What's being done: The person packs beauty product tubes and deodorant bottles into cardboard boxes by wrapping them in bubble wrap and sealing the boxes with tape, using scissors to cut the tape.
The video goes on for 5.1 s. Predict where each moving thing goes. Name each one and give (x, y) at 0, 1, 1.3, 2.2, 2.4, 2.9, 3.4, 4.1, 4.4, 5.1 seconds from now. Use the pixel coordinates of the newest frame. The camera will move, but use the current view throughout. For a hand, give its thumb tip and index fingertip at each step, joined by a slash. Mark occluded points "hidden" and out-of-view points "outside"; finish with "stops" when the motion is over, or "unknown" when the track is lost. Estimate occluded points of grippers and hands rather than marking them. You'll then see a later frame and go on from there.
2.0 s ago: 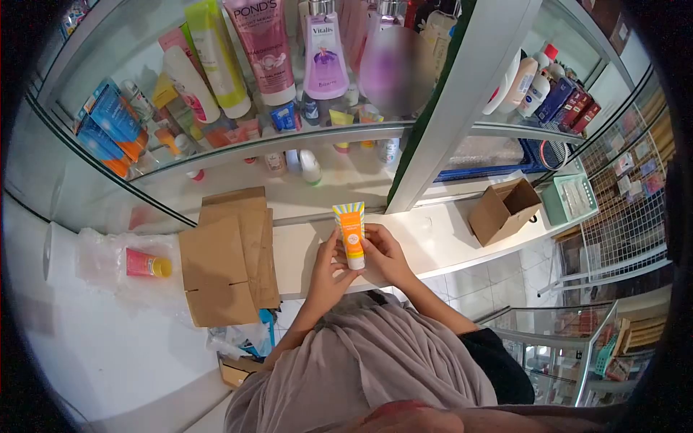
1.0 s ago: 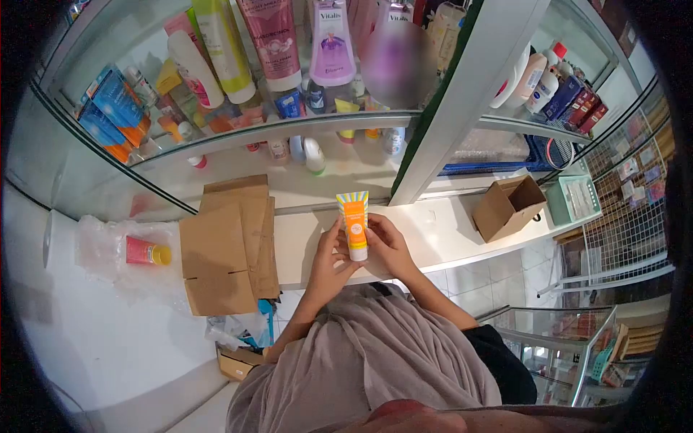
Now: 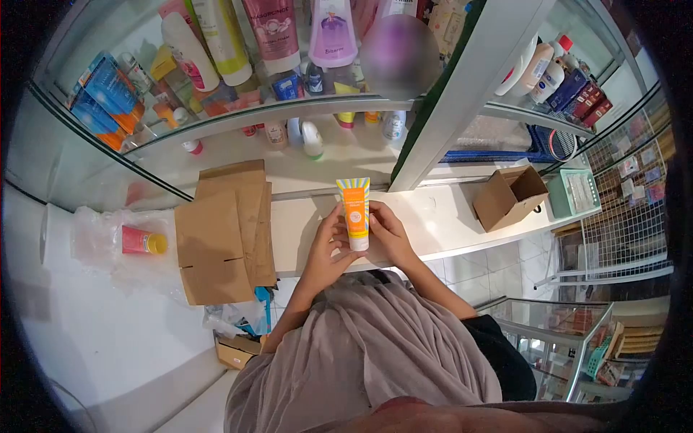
orange sunscreen tube: (355, 213) (359, 209) (356, 209) (355, 208) (354, 208) (353, 207) (356, 208) (406, 214) (489, 208) (563, 176)
left hand: (363, 255)/(340, 205) (362, 251)/(336, 205) (360, 251)/(336, 203) (358, 250)/(336, 202) (358, 250)/(336, 201) (358, 246)/(338, 205) (362, 250)/(340, 205) (406, 261)/(387, 210) (486, 259)/(472, 201) (549, 213)/(556, 171)
right hand: (369, 218)/(359, 204) (364, 218)/(365, 208) (370, 214)/(366, 209) (369, 212)/(365, 208) (369, 212)/(366, 207) (366, 213)/(366, 208) (370, 214)/(366, 208) (428, 223)/(412, 206) (515, 225)/(491, 200) (575, 199)/(570, 175)

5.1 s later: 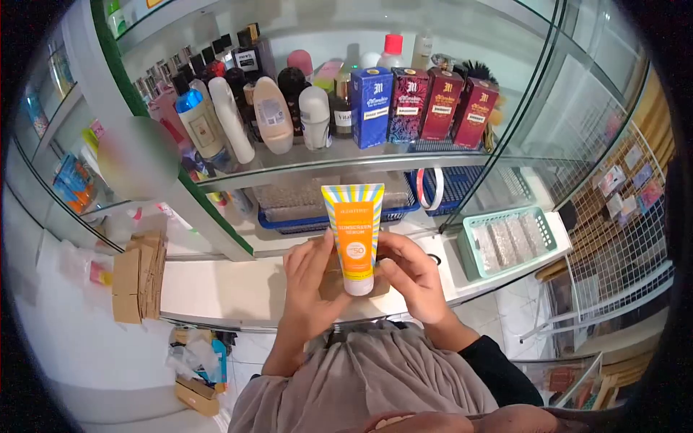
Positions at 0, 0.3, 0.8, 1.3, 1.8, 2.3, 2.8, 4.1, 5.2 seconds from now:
orange sunscreen tube: (355, 237) (362, 232) (366, 222) (375, 213) (427, 203) (342, 280) (344, 287) (352, 276) (352, 276)
small brown cardboard box: (357, 286) (357, 286) (357, 286) (357, 286) (357, 286) (351, 283) (357, 284) (377, 270) (377, 270)
left hand: (356, 288)/(328, 233) (369, 292)/(336, 229) (373, 281)/(342, 221) (376, 271)/(350, 213) (326, 272)/(326, 260) (345, 300)/(309, 259) (347, 306)/(307, 258) (182, 281)/(188, 284) (186, 239)/(181, 223)
right hand: (376, 269)/(370, 233) (379, 261)/(371, 228) (385, 251)/(375, 221) (384, 244)/(381, 211) (416, 228)/(426, 200) (367, 283)/(355, 265) (364, 279)/(364, 276) (188, 296)/(189, 290) (179, 233)/(189, 225)

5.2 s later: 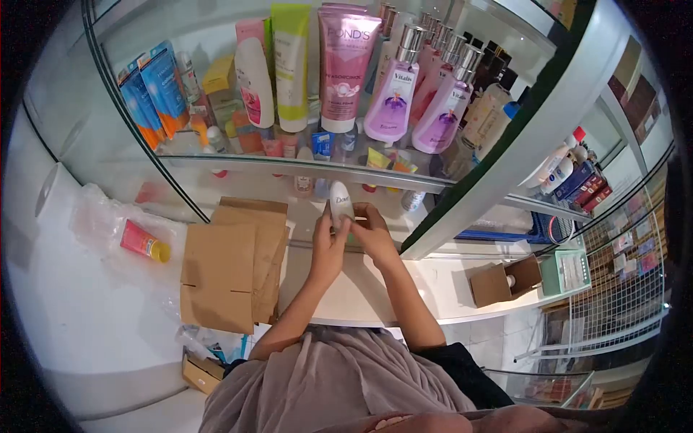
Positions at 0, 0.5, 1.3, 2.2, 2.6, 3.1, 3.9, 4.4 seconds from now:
white and green Dove deodorant: (341, 207) (417, 254) (545, 266) (521, 261) (491, 253) (450, 241) (473, 246) (510, 258)
left hand: (349, 227)/(330, 204) (397, 296)/(378, 232) (515, 300)/(521, 244) (495, 299)/(492, 238) (466, 296)/(459, 231) (431, 290)/(421, 220) (451, 286)/(453, 233) (492, 300)/(493, 247)
right hand: (344, 218)/(350, 209) (418, 294)/(419, 246) (529, 299)/(541, 254) (507, 299)/(521, 250) (479, 296)/(497, 243) (440, 289)/(460, 235) (453, 287)/(470, 240) (517, 278)/(501, 251)

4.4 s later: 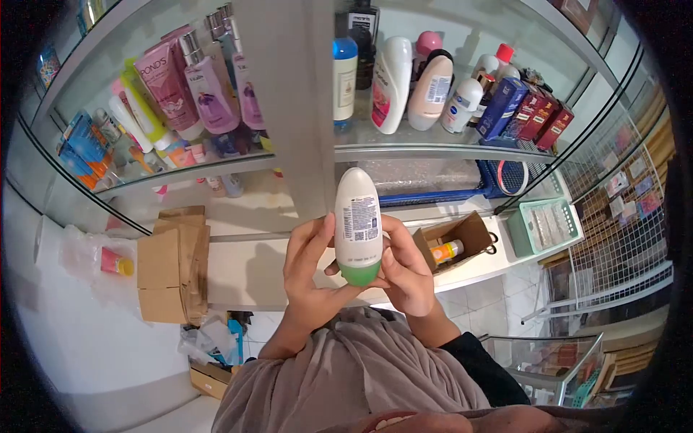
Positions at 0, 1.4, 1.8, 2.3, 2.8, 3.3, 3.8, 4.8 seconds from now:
white and green Dove deodorant: (358, 226) (473, 236) (463, 241) (445, 256) (438, 254) (457, 239) stops
small brown cardboard box: (452, 245) (452, 245) (441, 254) (447, 252) (444, 253) (445, 244) (446, 248) (432, 247)
left hand: (374, 280)/(328, 215) (454, 253)/(445, 223) (435, 266)/(430, 231) (436, 269)/(431, 232) (435, 264)/(431, 230) (433, 253)/(413, 220) (433, 249)/(406, 221) (414, 246)/(408, 230)
right hand: (382, 252)/(361, 217) (498, 236)/(486, 214) (467, 240)/(467, 228) (455, 245)/(458, 240) (456, 245)/(458, 242) (503, 218)/(498, 215) (474, 257)/(472, 221) (462, 228)/(451, 224)

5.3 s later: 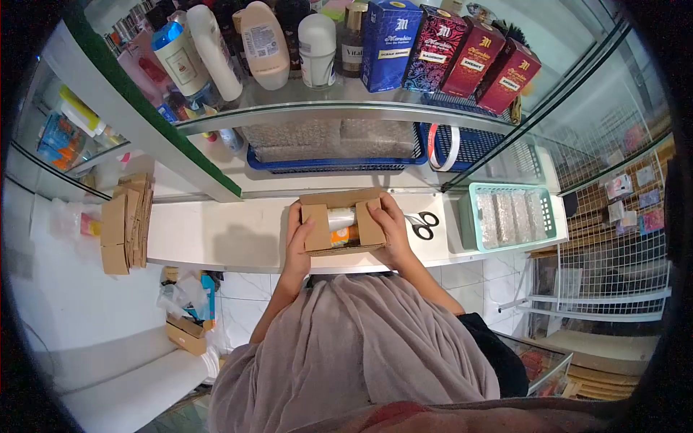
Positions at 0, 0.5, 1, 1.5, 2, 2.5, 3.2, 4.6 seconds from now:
red and white tape roll: (443, 146) (443, 146) (443, 146) (443, 146) (443, 146) (443, 147) (437, 148) (427, 166)
left hand: (310, 222)/(308, 199) (300, 233)/(309, 207) (312, 226)/(310, 212) (311, 225)/(310, 213) (313, 221)/(315, 204) (440, 179)/(424, 125) (440, 181)/(428, 125) (440, 146)/(436, 131)
right hand: (370, 207)/(364, 195) (392, 225)/(377, 205) (375, 222)/(376, 204) (377, 216)/(377, 207) (376, 220)/(379, 206) (434, 184)/(455, 158) (435, 180)/(432, 172) (432, 236)/(434, 231)

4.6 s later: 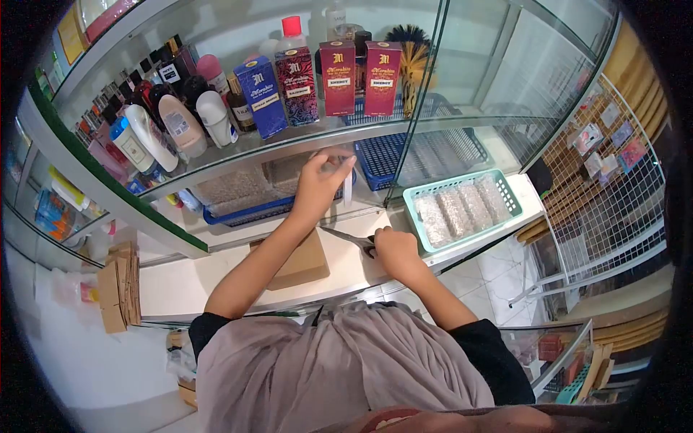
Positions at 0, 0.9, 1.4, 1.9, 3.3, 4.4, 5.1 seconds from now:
red and white tape roll: (348, 186) (346, 187) (345, 185) (344, 185) (329, 212) (323, 170) (321, 164)
black-handled scissors: (360, 241) (414, 180) (407, 166) (405, 166) (363, 233) (357, 236) (357, 236)
left hand: (351, 165)/(346, 152) (351, 168)/(350, 165) (352, 169)/(350, 168) (351, 169)/(348, 168) (334, 223)/(332, 202) (331, 187)/(324, 175) (328, 181)/(321, 174)
right hand: (381, 251)/(383, 245) (438, 204)/(441, 175) (431, 183)/(433, 166) (426, 180)/(428, 169) (372, 234)/(374, 229) (321, 153)/(323, 143) (319, 148)/(324, 133)

